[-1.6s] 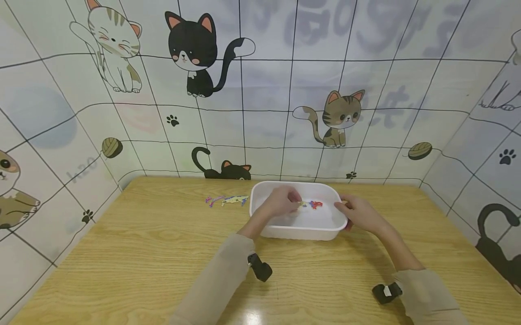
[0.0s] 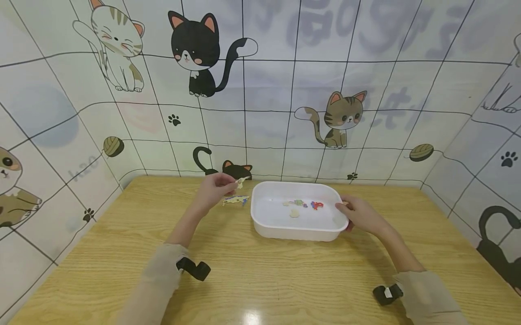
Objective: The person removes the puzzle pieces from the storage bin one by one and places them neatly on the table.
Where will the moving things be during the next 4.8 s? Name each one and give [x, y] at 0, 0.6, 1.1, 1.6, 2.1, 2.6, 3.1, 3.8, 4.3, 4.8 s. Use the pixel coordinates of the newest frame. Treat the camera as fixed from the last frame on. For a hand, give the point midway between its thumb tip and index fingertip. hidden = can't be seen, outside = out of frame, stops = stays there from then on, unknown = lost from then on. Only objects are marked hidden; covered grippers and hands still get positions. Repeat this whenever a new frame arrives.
yellow patterned puzzle piece: [241, 182] [210, 190] [201, 199] stops
left hand: [239, 185] [209, 192] [198, 202] [198, 202] [199, 198] [216, 190] [240, 190] [284, 198] [297, 203] [296, 213]

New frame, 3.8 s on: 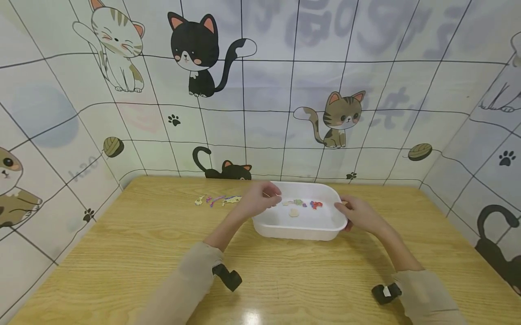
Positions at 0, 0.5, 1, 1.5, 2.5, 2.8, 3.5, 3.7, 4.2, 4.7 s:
round cream puzzle piece: [294, 213] [294, 213] hidden hidden [295, 210] [295, 208] [297, 200] [295, 197] [286, 190] [262, 183]
left hand: [283, 197] [296, 203] [296, 212] [297, 216] [303, 204] [303, 203] [300, 198] [298, 195] [288, 188] [263, 181]

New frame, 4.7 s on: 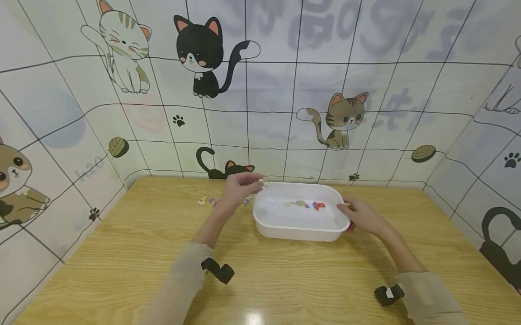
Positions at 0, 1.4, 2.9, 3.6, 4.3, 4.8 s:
round cream puzzle piece: [265, 183] [201, 195] [194, 199] stops
left hand: [265, 181] [200, 192] [195, 190] [227, 186] [270, 191] [286, 194]

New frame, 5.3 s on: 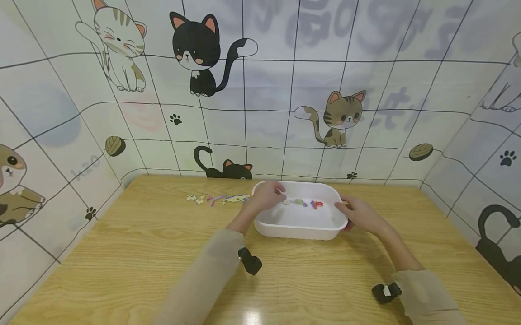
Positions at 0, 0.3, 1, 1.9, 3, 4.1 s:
small purple and beige puzzle piece: [286, 203] [286, 203] [287, 204] [290, 201] [285, 187] [243, 185]
left hand: [288, 196] [289, 200] [289, 205] [295, 195] [288, 185] [246, 187]

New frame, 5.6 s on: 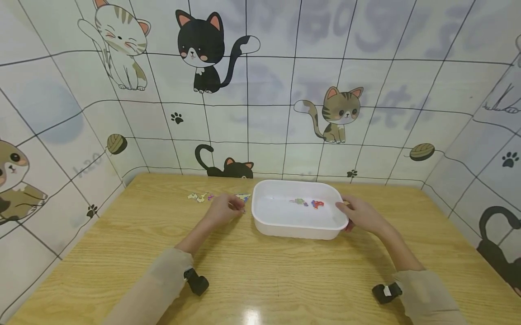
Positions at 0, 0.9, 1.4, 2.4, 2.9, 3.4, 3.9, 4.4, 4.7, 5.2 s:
small pale pink puzzle piece: [292, 200] [292, 200] [292, 200] [292, 200] hidden hidden hidden [296, 198] [297, 196] [287, 188]
left hand: [246, 210] [256, 191] [278, 190] [298, 196] [298, 201] [298, 205] [298, 206] [299, 202] [302, 197] [291, 189]

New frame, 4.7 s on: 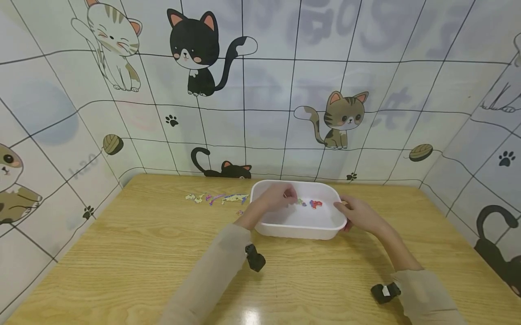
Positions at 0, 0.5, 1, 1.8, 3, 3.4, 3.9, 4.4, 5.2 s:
small pale pink puzzle piece: [293, 199] [283, 190] [267, 187] [241, 197] [230, 212] stops
left hand: [299, 200] [287, 192] [271, 187] [240, 197] [232, 211] [234, 205] [250, 190] [275, 189] [302, 197]

